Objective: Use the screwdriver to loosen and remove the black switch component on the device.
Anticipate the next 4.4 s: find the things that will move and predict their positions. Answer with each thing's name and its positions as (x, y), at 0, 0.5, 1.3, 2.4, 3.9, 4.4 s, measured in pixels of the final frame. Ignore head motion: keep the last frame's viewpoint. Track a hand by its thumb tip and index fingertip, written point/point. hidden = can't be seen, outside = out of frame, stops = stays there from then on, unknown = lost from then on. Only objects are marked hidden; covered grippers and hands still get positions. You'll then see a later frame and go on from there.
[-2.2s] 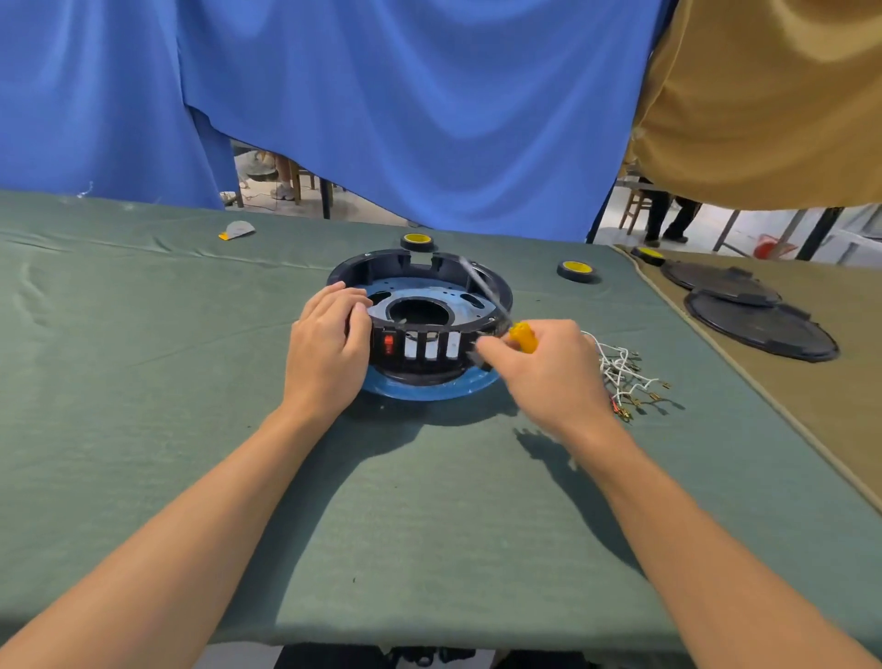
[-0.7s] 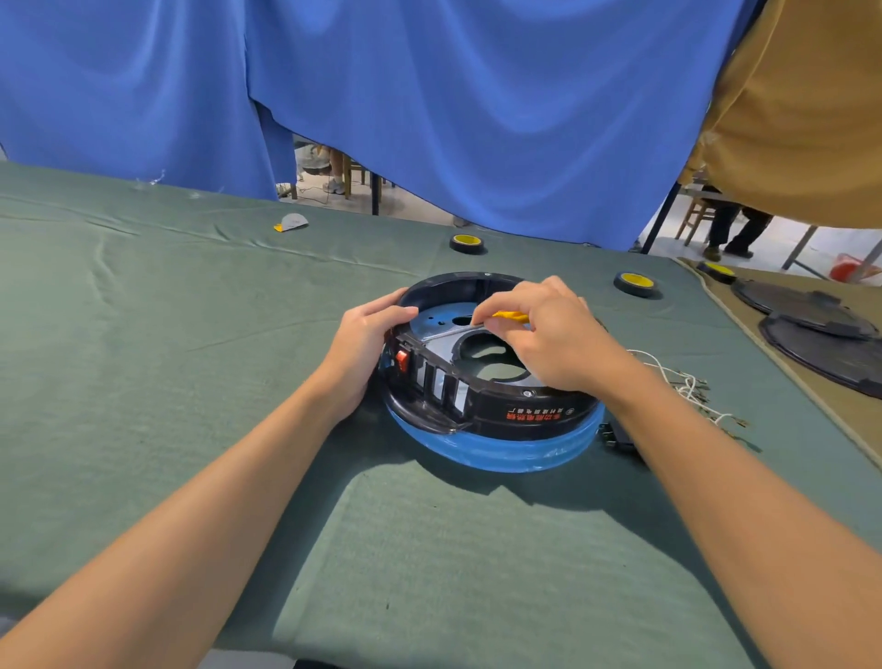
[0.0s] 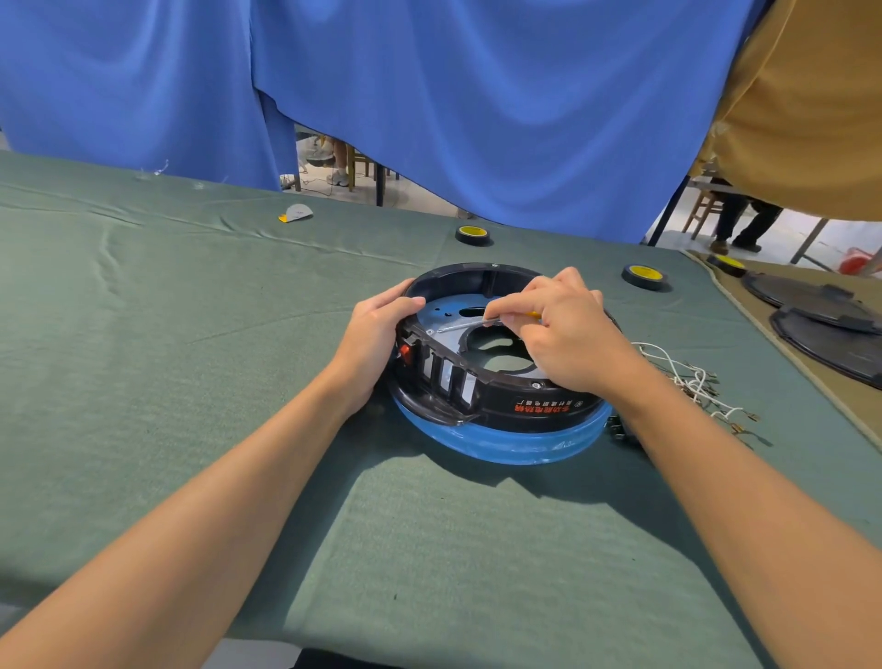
round black and blue device chassis: (499, 364) (501, 365) (497, 364) (500, 326) (434, 325) (425, 322)
yellow-handled screwdriver: (507, 317) (496, 321) (571, 299) (602, 324) (563, 375) hidden
left hand: (420, 305)/(442, 280) (420, 303)/(435, 280) (416, 301)/(416, 258) (453, 317)/(443, 289) (532, 317)/(521, 281) (507, 366)/(525, 286)
right hand: (509, 301)/(472, 310) (488, 307)/(454, 313) (575, 291)/(549, 278) (608, 317)/(585, 315) (565, 351)/(562, 387) (535, 350)/(530, 323)

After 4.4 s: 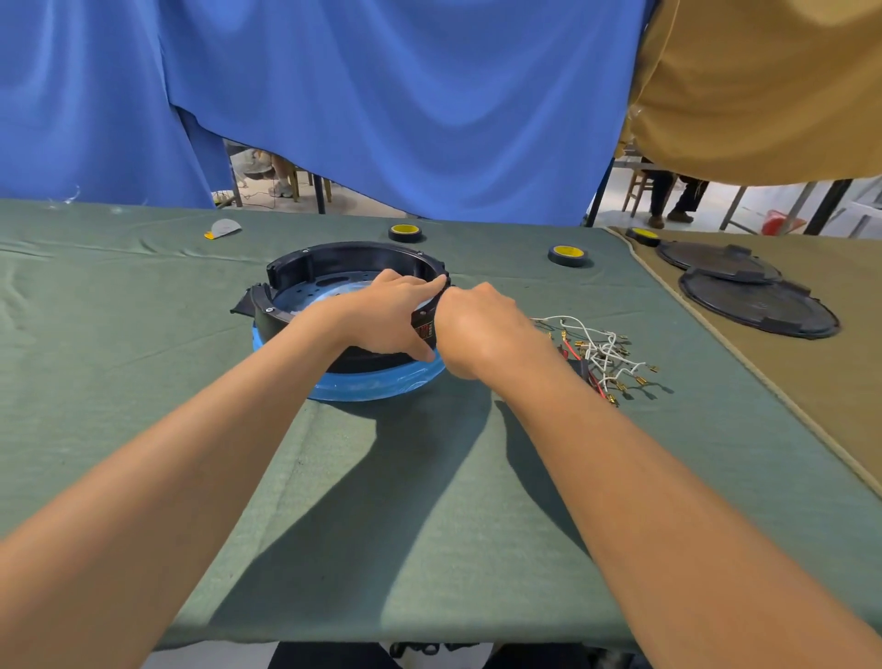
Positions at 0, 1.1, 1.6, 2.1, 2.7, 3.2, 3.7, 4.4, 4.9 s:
round black and blue device chassis: (351, 320) (343, 319) (346, 319) (345, 320) (344, 320) (344, 320) (344, 320) (355, 318) (370, 321)
yellow-handled screwdriver: hidden (449, 355) (478, 347) (500, 284) (509, 278) (597, 312) (550, 339) (482, 322) (478, 318)
black switch with red rocker: hidden (453, 299) (457, 298) (455, 303) (475, 294) (561, 334) (529, 366) stops
left hand: (434, 353)/(445, 275) (435, 347)/(434, 263) (436, 348)/(432, 263) (433, 348)/(432, 264) (437, 346)/(434, 264) (435, 345)/(434, 263) (433, 343)/(434, 262) (321, 281)/(318, 268) (331, 305)/(303, 288)
right hand: (451, 333)/(447, 308) (456, 355)/(435, 351) (490, 346)/(464, 343) (464, 286)/(487, 286) (469, 286)/(495, 282) (559, 320)/(580, 317) (527, 352)/(539, 344) (458, 310)/(473, 328) (432, 294)/(464, 315)

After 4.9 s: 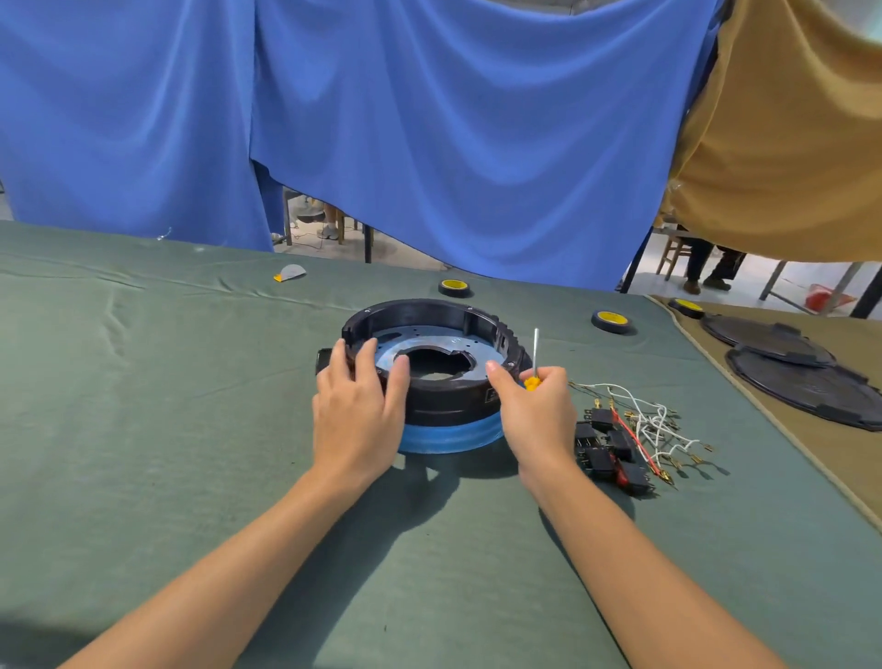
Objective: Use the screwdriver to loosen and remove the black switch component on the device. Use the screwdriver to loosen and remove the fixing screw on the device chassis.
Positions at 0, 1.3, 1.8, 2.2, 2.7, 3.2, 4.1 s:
round black and blue device chassis: (431, 375) (484, 307) (470, 318) (466, 336) (477, 378) (467, 389) (465, 368)
yellow-handled screwdriver: (533, 382) (586, 321) (549, 222) (561, 282) (524, 303) (529, 316) (582, 345)
left hand: (400, 358)/(371, 339) (536, 371)/(466, 274) (490, 253)/(437, 272) (414, 232)/(379, 294) (401, 304)/(403, 335) (382, 340)/(389, 355) (392, 342)/(359, 329)
right hand: (491, 355)/(519, 377) (539, 311)/(567, 320) (506, 208)/(518, 229) (535, 256)/(521, 278) (509, 283)/(508, 304) (500, 304)/(513, 307) (568, 372)/(572, 350)

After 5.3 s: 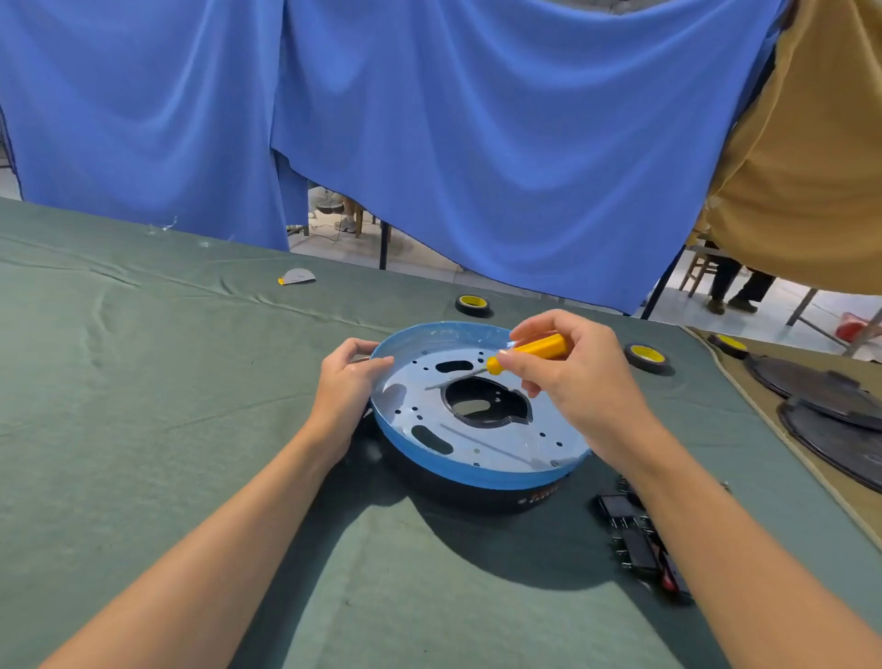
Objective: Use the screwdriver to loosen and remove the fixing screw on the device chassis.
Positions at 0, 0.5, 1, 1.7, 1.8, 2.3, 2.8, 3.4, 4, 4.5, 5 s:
yellow-handled screwdriver: (503, 361) (442, 353) (442, 363) (411, 365) (416, 361) (398, 364) (424, 358) (423, 358) (411, 356) stops
left hand: (389, 366)/(390, 358) (390, 360)/(394, 354) (388, 356)/(395, 352) (389, 356)/(401, 353) (385, 356)/(402, 352) (387, 380)/(408, 362) (390, 379)/(412, 356) (393, 399)/(414, 359) stops
right hand: (494, 348)/(512, 338) (446, 305)/(451, 298) (446, 314)/(453, 304) (381, 315)/(428, 319) (402, 312)/(440, 312) (379, 348)/(396, 350) (381, 340)/(450, 349) (386, 332)/(453, 355) (386, 369)/(413, 354) (415, 365)/(409, 360) (402, 353)/(405, 354)

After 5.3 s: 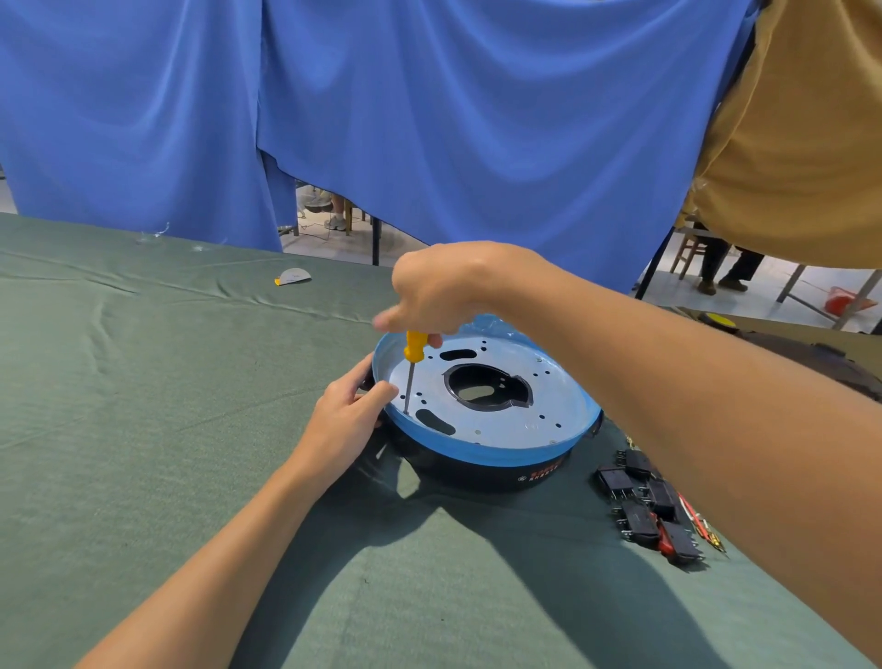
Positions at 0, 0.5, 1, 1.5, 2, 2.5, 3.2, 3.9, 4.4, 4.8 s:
round black and blue device chassis: (487, 400) (487, 400) (487, 400) (486, 400) (491, 405) (505, 434) (508, 448) stops
yellow-handled screwdriver: (415, 349) (416, 347) (412, 350) (416, 354) (413, 351) (397, 350) (414, 357) (411, 357) (409, 358) (407, 350)
left hand: (394, 386)/(412, 345) (395, 386)/(409, 343) (394, 385)/(410, 344) (395, 386)/(412, 347) (387, 391)/(420, 356) (385, 395)/(381, 403) (392, 390)/(434, 379) stops
right hand: (376, 317)/(428, 335) (385, 314)/(433, 335) (361, 324)/(428, 341) (380, 354)/(420, 342) (375, 347)/(408, 335) (360, 336)/(404, 333) (375, 328)/(437, 344) (392, 338)/(428, 337) (385, 334)/(429, 344) (362, 324)/(425, 330)

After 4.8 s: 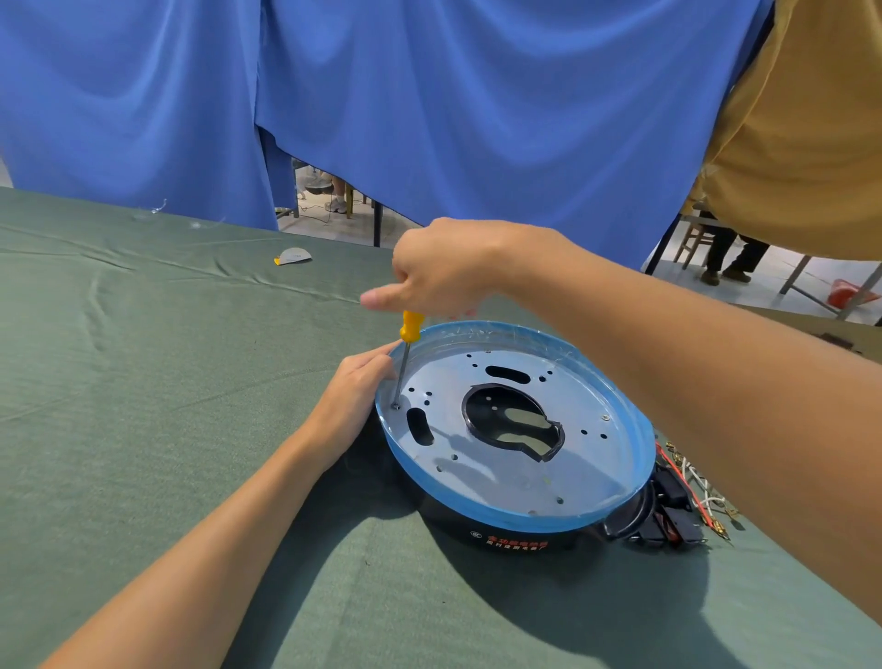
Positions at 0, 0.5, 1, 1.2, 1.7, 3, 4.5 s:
round black and blue device chassis: (513, 432) (512, 433) (514, 432) (513, 433) (512, 432) (517, 423) (531, 422)
yellow-handled screwdriver: (411, 330) (413, 334) (405, 334) (409, 337) (413, 337) (423, 310) (476, 283)
left hand: (396, 368)/(437, 365) (397, 370)/(436, 370) (396, 364)/(421, 390) (392, 367)/(424, 371) (391, 368)/(396, 388) (391, 339)/(390, 367) (412, 340)/(430, 352)
right hand: (365, 303)/(430, 310) (368, 299)/(436, 323) (354, 306)/(427, 322) (398, 323)/(419, 317) (400, 324)/(426, 319) (406, 312)/(419, 295) (443, 236)/(471, 261)

